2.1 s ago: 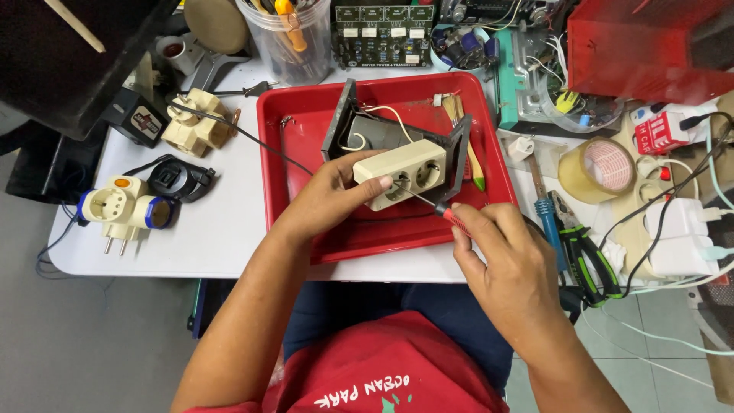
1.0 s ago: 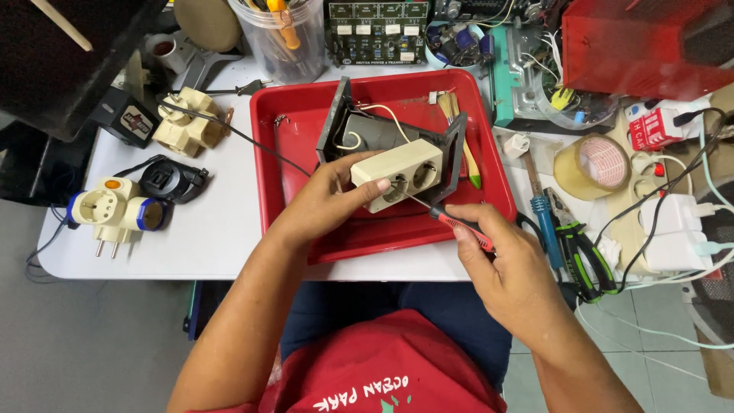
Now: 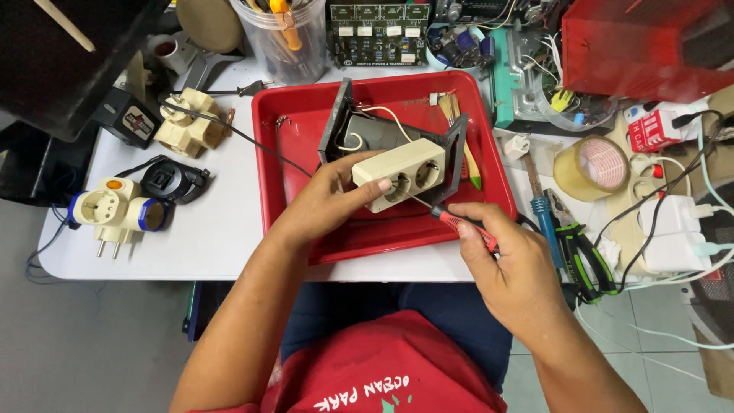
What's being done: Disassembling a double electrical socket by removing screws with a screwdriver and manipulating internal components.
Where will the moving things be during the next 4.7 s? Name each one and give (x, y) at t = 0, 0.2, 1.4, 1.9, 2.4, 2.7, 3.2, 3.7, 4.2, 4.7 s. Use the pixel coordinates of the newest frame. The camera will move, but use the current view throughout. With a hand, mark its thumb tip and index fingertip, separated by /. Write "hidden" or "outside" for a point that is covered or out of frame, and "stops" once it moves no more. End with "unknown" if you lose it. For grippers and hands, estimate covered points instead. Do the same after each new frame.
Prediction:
right hand: (463, 231)/(453, 211) (461, 230)/(451, 210) (452, 238)/(447, 213) (449, 230)/(444, 208) (450, 237)/(440, 211) (460, 231)/(450, 207) (459, 235)/(451, 209) (461, 234)/(451, 209) (462, 221)/(463, 203) (450, 230)/(459, 229)

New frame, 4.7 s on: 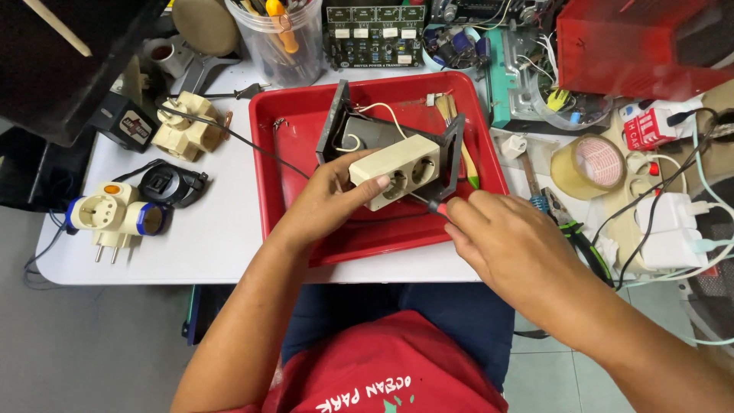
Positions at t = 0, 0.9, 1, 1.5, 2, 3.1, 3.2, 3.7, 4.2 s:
red and black screwdriver: (444, 211) (456, 200) (454, 203) (452, 210) (440, 202) (434, 207) (433, 206) (449, 213) (454, 209)
right hand: (450, 229)/(459, 228) (461, 213)/(463, 207) (457, 211)/(469, 213) (452, 215)/(477, 215) (454, 209)/(469, 212) (477, 212)/(457, 214) (475, 211)/(451, 211) (450, 227)/(464, 221) (452, 218)/(478, 221)

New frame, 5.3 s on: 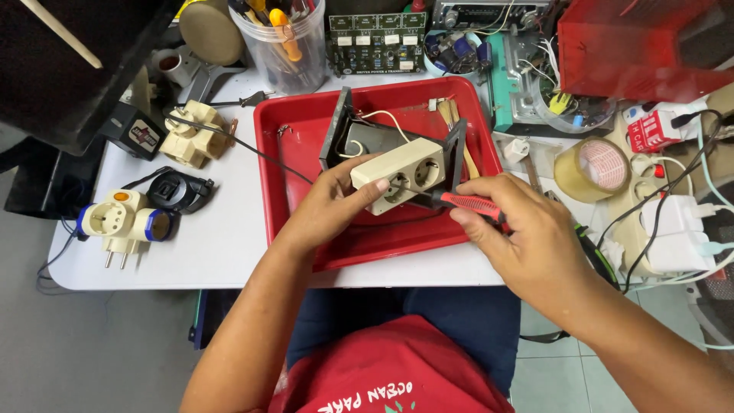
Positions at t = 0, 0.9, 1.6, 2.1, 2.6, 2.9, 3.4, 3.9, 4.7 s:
right hand: (460, 215)/(461, 191) (470, 212)/(474, 171) (463, 217)/(477, 153) (467, 198)/(499, 128) (469, 198)/(479, 170) (468, 214)/(483, 150) (464, 213)/(460, 182) (467, 194)/(473, 180) (483, 207)/(468, 181)

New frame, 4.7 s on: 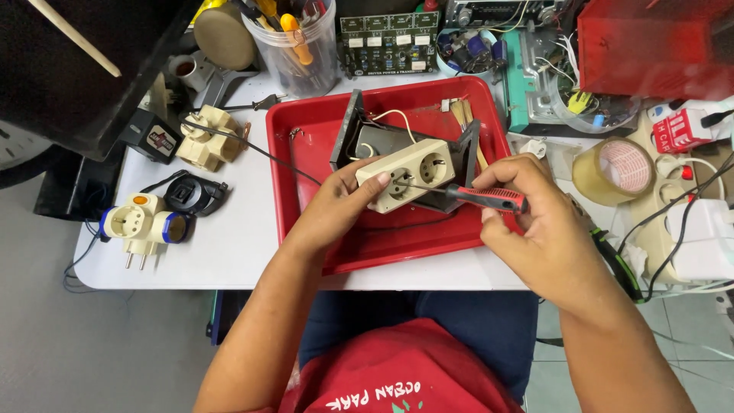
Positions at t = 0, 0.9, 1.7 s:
red and black screwdriver: (468, 195) (537, 192) (490, 186)
right hand: (494, 215)/(478, 189) (518, 200)/(514, 179) (406, 198)/(416, 192)

